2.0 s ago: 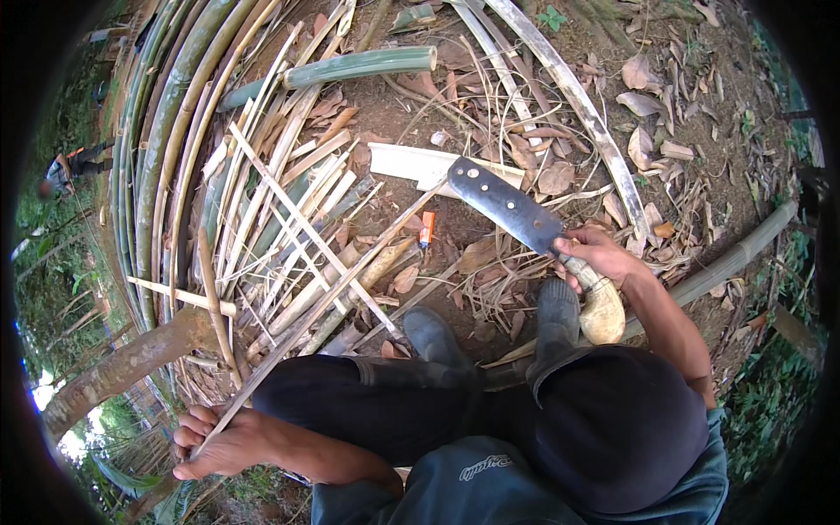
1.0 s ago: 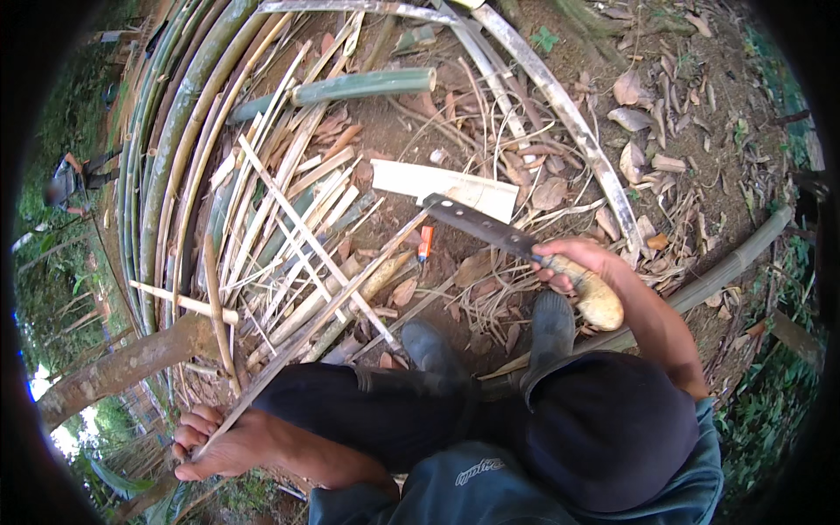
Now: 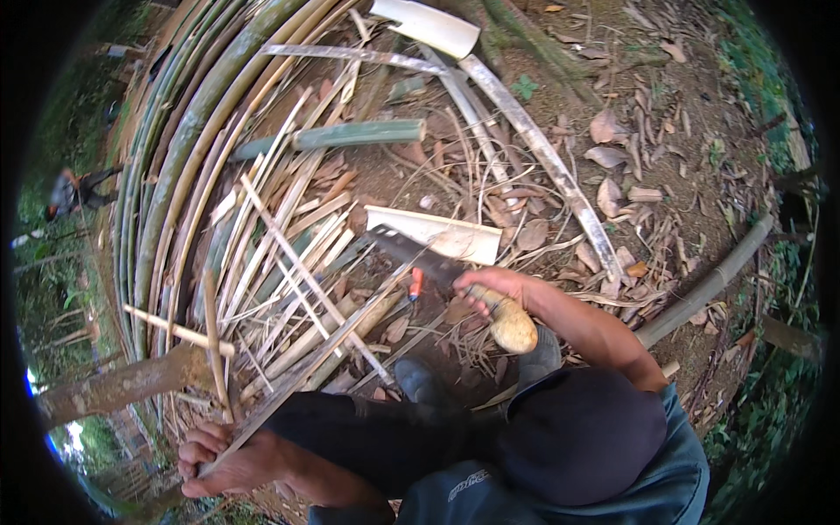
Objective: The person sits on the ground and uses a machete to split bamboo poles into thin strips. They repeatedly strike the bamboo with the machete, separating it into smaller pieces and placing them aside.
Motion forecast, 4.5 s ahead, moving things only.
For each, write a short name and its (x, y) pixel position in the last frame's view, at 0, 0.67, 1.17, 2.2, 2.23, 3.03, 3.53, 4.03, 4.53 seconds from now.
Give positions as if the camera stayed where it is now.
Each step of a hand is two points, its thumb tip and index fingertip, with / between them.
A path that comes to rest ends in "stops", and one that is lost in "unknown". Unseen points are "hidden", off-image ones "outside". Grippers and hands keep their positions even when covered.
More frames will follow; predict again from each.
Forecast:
machete with wooden handle: (444, 272) (448, 271) (441, 269) (410, 291) (397, 310) (441, 266) (460, 281) (475, 261) (369, 357)
flat bamboo strip: (328, 345) (327, 359) (320, 365) (329, 363) (328, 368) (314, 354) (312, 350) (315, 341) (326, 360)
left hand: (189, 491)/(194, 455) (196, 506)/(204, 471) (192, 505)/(205, 473) (193, 511)/(201, 478) (193, 515)/(201, 481) (169, 475)/(188, 456) (160, 467)/(188, 455) (162, 480)/(187, 460) (188, 518)/(199, 484)
right hand: (458, 283)/(462, 294) (453, 289)/(457, 298) (445, 291)/(447, 298) (426, 320)/(433, 322) (421, 334)/(428, 334) (472, 296)/(474, 273) (501, 292)/(501, 279) (499, 289)/(509, 283) (428, 361)/(427, 339)

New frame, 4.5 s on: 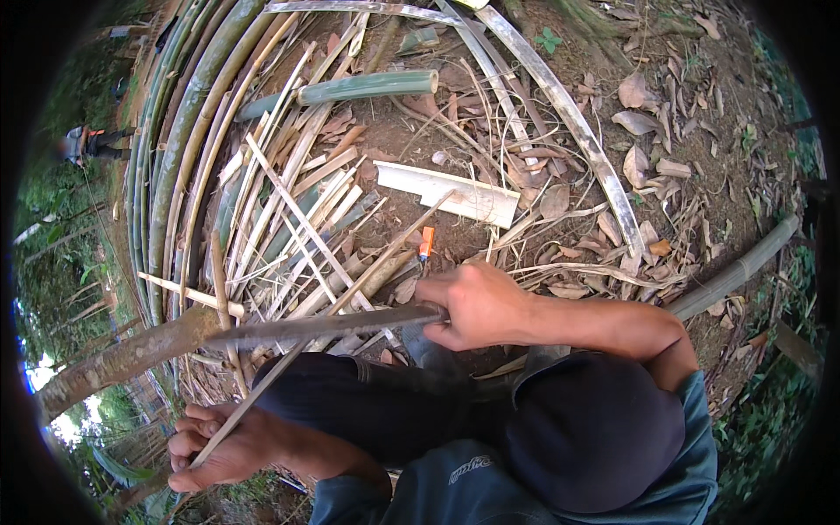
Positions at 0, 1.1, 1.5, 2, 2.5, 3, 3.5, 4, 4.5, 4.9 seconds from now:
machete with wooden handle: (367, 320) (322, 417) (334, 411) (337, 287) (312, 305) (301, 321) (376, 213) (444, 197) (479, 215) (466, 215)
flat bamboo strip: (322, 322) (286, 408) (281, 409) (245, 388) (227, 381) (235, 371) (186, 344) (180, 280) (177, 266) (176, 276)
left hand: (176, 486)/(188, 450) (240, 519)/(241, 464) outside/(262, 479) (189, 471)/(212, 434) (172, 450)/(199, 417) (165, 433)/(198, 406) (113, 371)/(142, 355) (81, 261)/(105, 255) (81, 239)/(110, 237) (92, 259)/(113, 253)
right hand: (431, 328)/(432, 304) (408, 438)/(407, 399) (412, 424)/(413, 393) (401, 342)/(410, 319) (383, 342)/(389, 319) (374, 335)/(383, 314) (412, 268)/(429, 245) (458, 243)/(474, 236) (491, 261)/(509, 257) (484, 264)/(501, 256)

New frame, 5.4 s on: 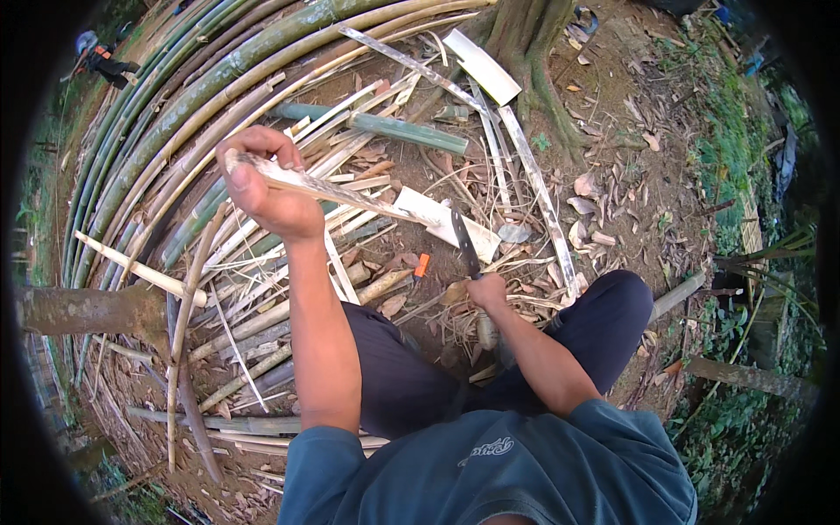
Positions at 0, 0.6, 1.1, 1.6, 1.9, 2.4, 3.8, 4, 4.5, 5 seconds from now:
machete with wooden handle: (470, 257) (360, 208) (347, 237) (366, 227) (368, 233) (346, 248) (439, 229) (424, 227) (454, 241) (447, 254)
flat bamboo strip: (339, 194) (375, 222) (404, 225) (402, 214) (374, 219) (409, 227) (391, 215) (358, 211) (366, 220) (359, 220)
left hand: (231, 164)/(262, 139) (216, 236)/(312, 223) (222, 243)/(310, 242) (208, 209)/(287, 222) (187, 214)/(256, 230) (207, 243)/(295, 244) (203, 185)/(263, 216) (176, 183)/(233, 217) (170, 211)/(223, 236) (169, 189)/(212, 216)
right hand: (469, 284)/(481, 286) (411, 276)/(420, 257) (409, 291)/(418, 268) (415, 274)/(423, 257) (403, 280)/(413, 262) (415, 285)/(425, 268) (447, 257)/(457, 259) (439, 261)/(447, 261) (463, 273)/(469, 273) (456, 291)/(461, 290)

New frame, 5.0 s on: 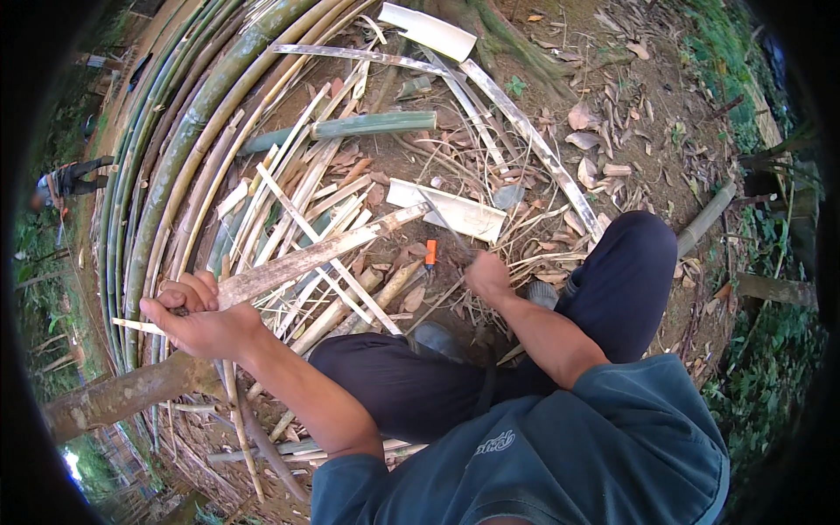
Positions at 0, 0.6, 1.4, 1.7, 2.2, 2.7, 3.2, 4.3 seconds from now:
machete with wooden handle: (454, 234) (458, 231) (340, 258) (340, 259) (398, 236) (454, 226) (461, 231) (427, 157)
flat bamboo strip: (315, 256) (295, 292) (299, 286) (298, 276) (293, 262) (290, 264) (288, 276) (371, 153)
left hand: (140, 302)/(180, 309) (130, 392)/(163, 375) (202, 343)/(211, 320) (189, 333)/(198, 317) (169, 312)/(176, 300) (166, 303)/(167, 294) (164, 314)/(166, 310) (242, 284)/(230, 238)
right hand: (473, 270)/(479, 266) (468, 263)/(478, 262) (395, 289)/(396, 268) (400, 284)/(407, 266) (415, 260)/(430, 247) (472, 250)/(475, 249) (471, 256)/(481, 253) (410, 207)/(418, 207)

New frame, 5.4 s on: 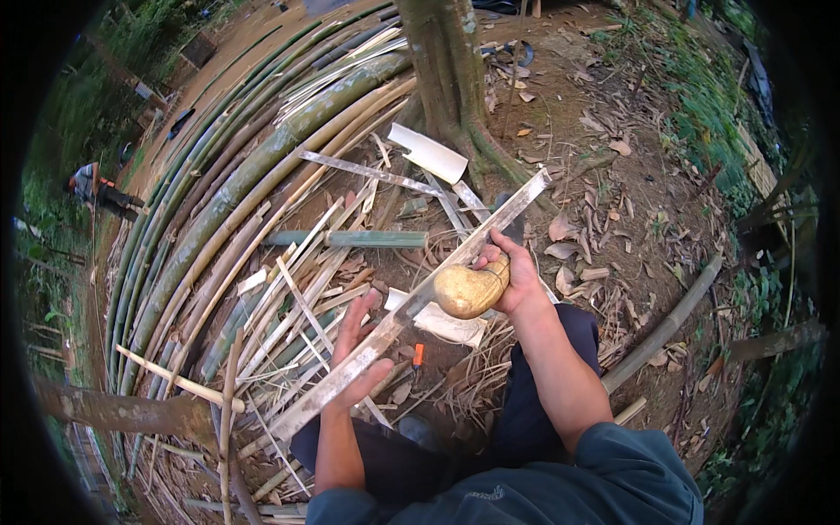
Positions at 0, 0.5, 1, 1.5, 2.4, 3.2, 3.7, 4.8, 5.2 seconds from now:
machete with wooden handle: (496, 249) (522, 258) (514, 258) (428, 302) (392, 338) (421, 320) (438, 326) (450, 337) (459, 339)
flat bamboo strip: (413, 304) (300, 340) (307, 348) (318, 323) (302, 332) (311, 318) (304, 322) (292, 323) (291, 316)
left hand: (381, 362)/(352, 298) (214, 355)/(239, 372) (258, 333)/(281, 345) (218, 299)/(240, 291) (201, 333)/(238, 331) (211, 315)/(239, 316) (208, 317)/(238, 315) (209, 319)/(243, 316) (201, 301)/(237, 300)
right hand: (494, 228)/(493, 243) (510, 247)/(510, 254) (507, 247)/(500, 249) (428, 330)/(437, 335) (394, 356)/(409, 344) (438, 348)/(449, 342) (450, 349)/(461, 342) (459, 366)/(473, 361) (466, 363)/(477, 360)

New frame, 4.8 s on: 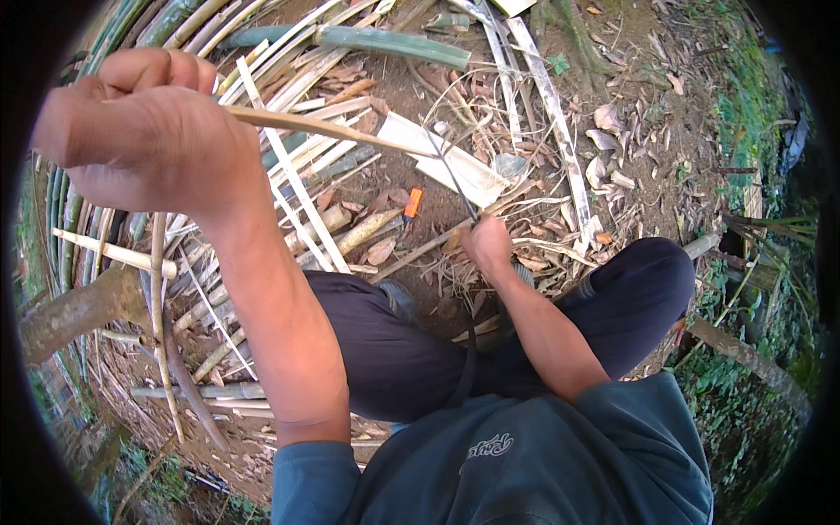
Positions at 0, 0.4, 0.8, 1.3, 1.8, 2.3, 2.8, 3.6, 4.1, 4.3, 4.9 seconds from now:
machete with wooden handle: (459, 192) (468, 197) (455, 192) (458, 197) (473, 211) (390, 188) (320, 204) (345, 180) (434, 167) (407, 172) (464, 192)
flat bamboo strip: (289, 122) (282, 110) (279, 111) (286, 102) (263, 115) (273, 165) (275, 202) (315, 181) (322, 172) (304, 183) (318, 176)
right hand: (466, 231)/(481, 229) (474, 229)/(484, 227) (462, 226)/(474, 220) (463, 237)/(475, 234) (475, 238)/(483, 242) (411, 228)/(423, 212) (391, 253)/(407, 234) (406, 227)/(414, 204) (439, 207)/(450, 202) (430, 211)/(442, 208) (465, 229)/(475, 227)

